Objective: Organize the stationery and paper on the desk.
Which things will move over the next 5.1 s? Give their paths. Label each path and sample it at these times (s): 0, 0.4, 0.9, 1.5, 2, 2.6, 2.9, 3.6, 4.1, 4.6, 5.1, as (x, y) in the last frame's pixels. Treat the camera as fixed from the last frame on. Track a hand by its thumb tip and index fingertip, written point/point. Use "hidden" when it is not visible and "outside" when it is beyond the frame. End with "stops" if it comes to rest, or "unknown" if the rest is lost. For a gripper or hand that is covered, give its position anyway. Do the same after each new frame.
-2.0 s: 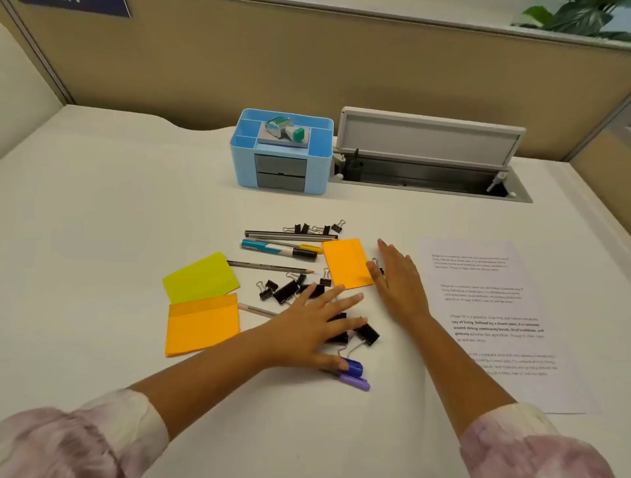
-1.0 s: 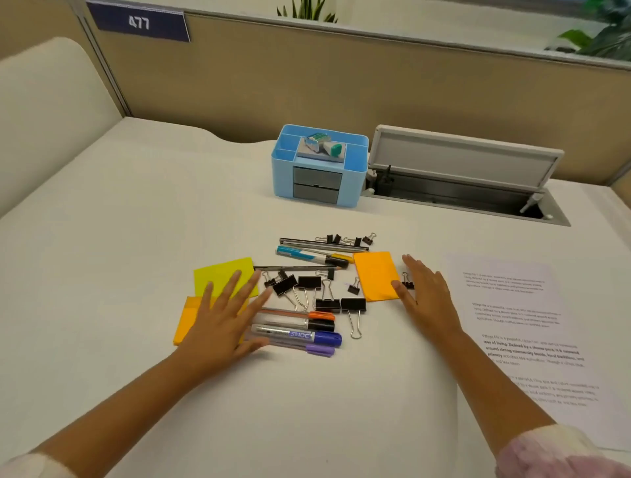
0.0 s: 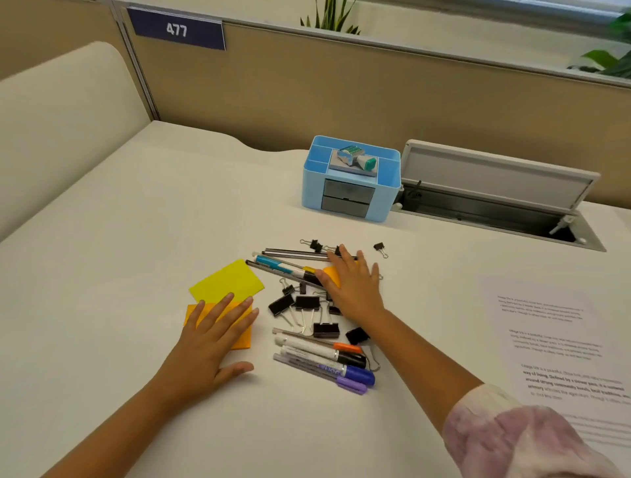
yellow-green sticky note pad: (227, 283) (213, 281) (193, 285) stops
orange sticky note pad with darker strip: (219, 327) (210, 323) (208, 329) (187, 333) (181, 335) stops
orange sticky note pad: (331, 277) (319, 290) (330, 294) (309, 264) (310, 261) (291, 262) stops
printed paper sheet: (564, 368) (564, 368) (564, 368) (564, 368) (564, 368) (564, 368) (564, 368) (562, 367) (480, 337) (409, 317) (401, 313)
marker with blue cap: (327, 366) (327, 366) (334, 384) (293, 337) (285, 326) (288, 329) (282, 327) stops
white marker with black cap: (320, 350) (320, 350) (331, 367) (290, 326) (266, 323) (271, 323) (264, 325) stops
teal and white marker with black cap: (288, 270) (246, 258) stops
pen with purple cap: (320, 373) (320, 373) (323, 392) (272, 347) (252, 343) (245, 349) (241, 351) (233, 354) stops
pen with orange cap: (317, 341) (317, 341) (327, 357) (277, 321) (267, 314) (267, 316) (268, 316) hidden hidden hidden hidden
pen with yellow cap: (296, 266) (251, 253) stops
dark striped pencil: (286, 275) (235, 262) stops
pair of dark striped pencils: (306, 255) (274, 248) (274, 248) (274, 248) (274, 248) (261, 238) stops
large black binder clip: (281, 305) (281, 305) (281, 305) (230, 298) (224, 296) stops
large black binder clip: (308, 303) (308, 303) (308, 303) (256, 291) (250, 288) stops
large black binder clip: (326, 330) (326, 330) (297, 347) (280, 310) (278, 302) (270, 305) stops
large black binder clip: (358, 335) (358, 335) (340, 342) (302, 305) (303, 289) stops
left hand: (256, 355)/(255, 310) (256, 349)/(248, 305) (320, 404)/(323, 340) (285, 348)/(282, 312) (314, 364)/(325, 327) (316, 366)/(322, 333) (316, 365)/(315, 327) (318, 365)/(321, 323) (317, 363)/(317, 327) stops
right hand: (319, 271)/(329, 250) (308, 294)/(316, 258) (335, 403)/(346, 323) (285, 353)/(295, 284) (339, 252)/(360, 229) (291, 251)/(304, 225) (325, 282)/(336, 250) (482, 343)/(503, 317) (398, 312)/(428, 290) (330, 293)/(366, 272) (321, 291)/(356, 266)

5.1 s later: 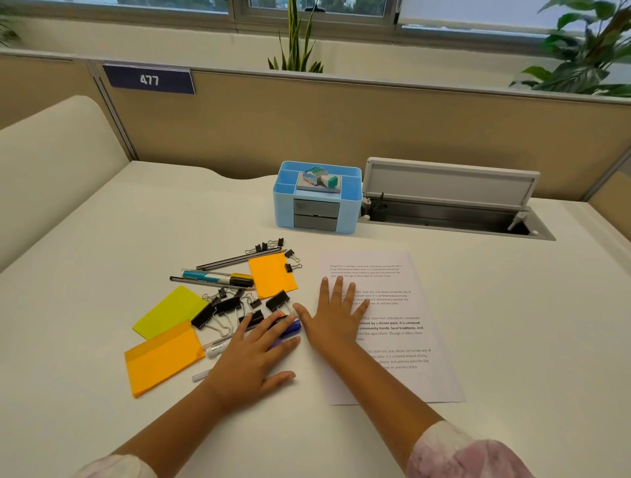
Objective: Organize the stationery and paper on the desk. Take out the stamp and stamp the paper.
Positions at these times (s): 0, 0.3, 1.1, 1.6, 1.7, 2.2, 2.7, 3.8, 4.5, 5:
metal stamp with teal handle: (320, 178) (320, 178) (320, 174) (343, 157) (342, 154) (337, 163) (337, 161) (325, 166) (324, 161) (319, 163)
left hand: (296, 371)/(297, 340) (297, 364)/(302, 329) (304, 191)/(303, 163) (307, 181)/(308, 166) (307, 170)/(307, 159) (307, 190)/(309, 172) (307, 159)/(305, 171) (308, 156)/(304, 164) stops
right hand: (296, 301)/(328, 275) (312, 274)/(332, 257) (323, 178)/(335, 176) (340, 145)/(350, 149) (341, 139)/(350, 149) (339, 146)/(347, 161) (341, 142)/(347, 159) (322, 154)/(332, 153) (318, 150)/(328, 150) (314, 155)/(324, 152)

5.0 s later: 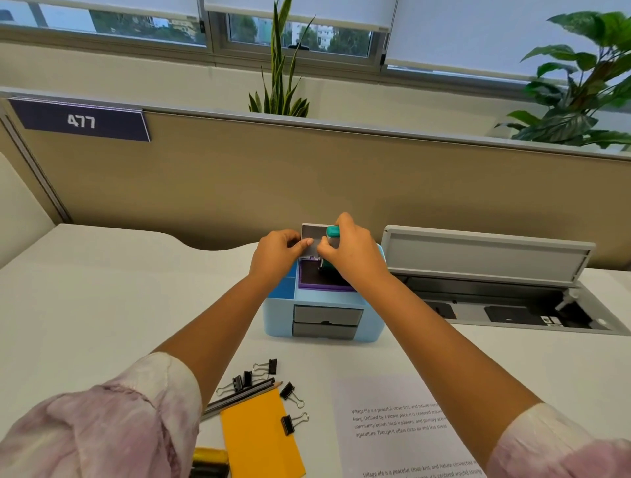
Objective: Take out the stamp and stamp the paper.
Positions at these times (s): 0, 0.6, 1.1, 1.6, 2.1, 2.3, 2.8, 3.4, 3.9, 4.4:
printed paper sheet: (406, 455) (406, 455) (406, 455) (406, 455) outside outside stops
metal stamp with teal handle: (330, 248) (330, 249) (376, 260) (452, 396) outside outside outside outside outside outside
left hand: (310, 237)/(304, 243) (313, 238)/(305, 240) (306, 219)/(311, 250) (359, 305)/(351, 308) outside outside outside outside outside outside
right hand: (321, 236)/(335, 230) (321, 235)/(333, 230) (377, 236)/(389, 249) (450, 369)/(462, 373) outside outside outside outside outside outside

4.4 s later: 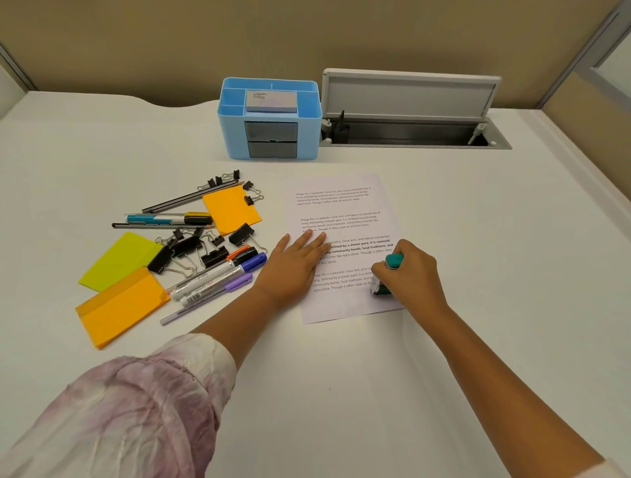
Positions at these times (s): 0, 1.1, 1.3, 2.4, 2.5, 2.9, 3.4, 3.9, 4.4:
metal stamp with teal handle: (385, 275) (384, 282) (382, 281) (382, 282) (382, 282) (405, 259) (410, 227) (330, 106) (271, 89)
left hand: (315, 258)/(328, 236) (319, 260)/(329, 238) (321, 261)/(329, 239) (319, 262)/(328, 240) (319, 263)/(328, 239) (316, 270)/(321, 243) stops
right hand: (379, 267)/(398, 267) (381, 273)/(397, 277) (379, 272)/(395, 276) (380, 275)/(396, 278) (380, 275)/(395, 278) (402, 247)/(425, 257) (414, 209)/(423, 228) (332, 107)/(336, 98) (269, 84)/(281, 84)

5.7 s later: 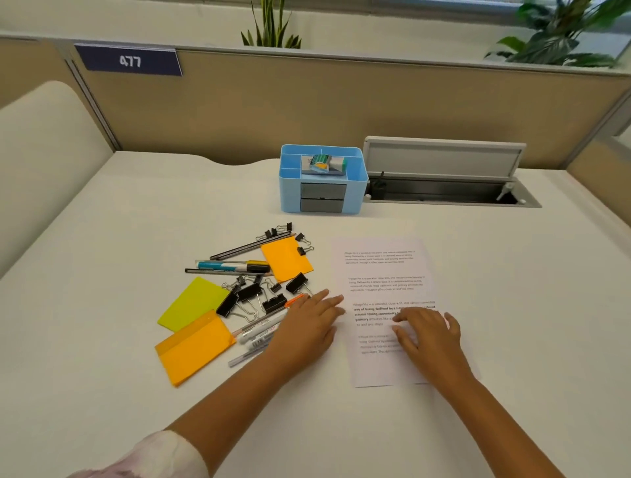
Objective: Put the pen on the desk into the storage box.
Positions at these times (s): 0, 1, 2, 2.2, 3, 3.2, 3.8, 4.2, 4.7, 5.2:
marker with blue cap: (262, 340) (303, 327) (339, 255) (333, 223) (292, 164) (281, 162) stops
white marker with black cap: (263, 327) (297, 313) (282, 150) (281, 162) (292, 165) stops
teal and white marker with black cap: (234, 267) (234, 267) (234, 267) (234, 267) (234, 267) (242, 268) (255, 256) (285, 192) (298, 164) (295, 164)
left hand: (333, 322)/(344, 303) (292, 310)/(289, 300) (285, 150)/(278, 145) (279, 158)/(270, 143) (235, 233)/(232, 233) (248, 263)/(247, 258) (266, 257)/(261, 250) (258, 243)/(254, 231) (233, 258)/(225, 246) (223, 282)/(221, 276)
right hand: (396, 326)/(394, 320) (326, 313)/(322, 301) (367, 259)/(369, 246) (356, 222)/(359, 210) (301, 149)/(310, 134) (304, 196)/(305, 189) (278, 256)/(280, 239) (294, 192)/(294, 182) (295, 143)/(305, 130) (306, 249)/(304, 234)

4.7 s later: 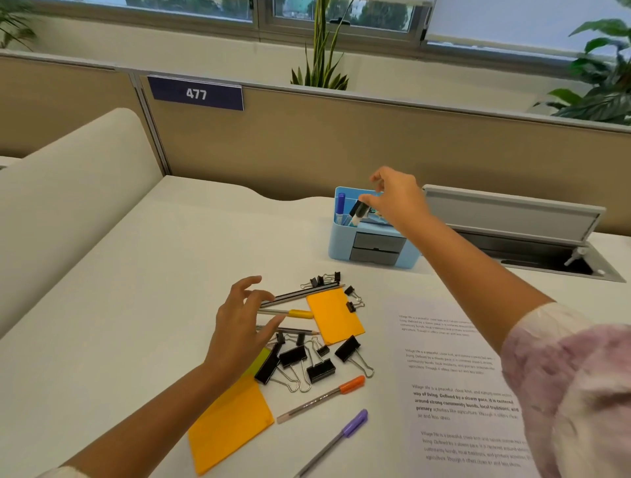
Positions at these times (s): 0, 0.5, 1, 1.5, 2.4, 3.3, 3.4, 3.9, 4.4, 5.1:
pen with purple cap: (331, 444) (331, 444) (321, 456) (330, 428) (384, 172) (357, 205) (357, 205) (357, 205) hidden hidden
pen with orange cap: (321, 398) (321, 398) (321, 398) (321, 398) (322, 400) (303, 292) (305, 291) (365, 165) (351, 205) hidden
pen with yellow cap: (277, 312) (277, 312) (277, 312) (277, 312) (277, 312) (277, 312) (277, 312) (284, 314) (290, 311) (346, 204)
left hand: (282, 315)/(274, 300) (270, 344)/(267, 335) (259, 400)/(259, 381) (260, 402)/(260, 395) (313, 447)/(315, 415) (285, 315)/(288, 307) (287, 314)/(290, 305) (281, 306)/(285, 298) (283, 301)/(289, 298) (288, 289)/(286, 267)
right hand: (361, 193)/(372, 179) (366, 314)/(362, 295) (343, 421)/(342, 382) (354, 428)/(353, 422) (396, 170)/(395, 165) (314, 284)/(309, 272) (314, 283)/(311, 276) (370, 155)/(371, 151) (360, 174)/(367, 172) (354, 202)/(355, 193)

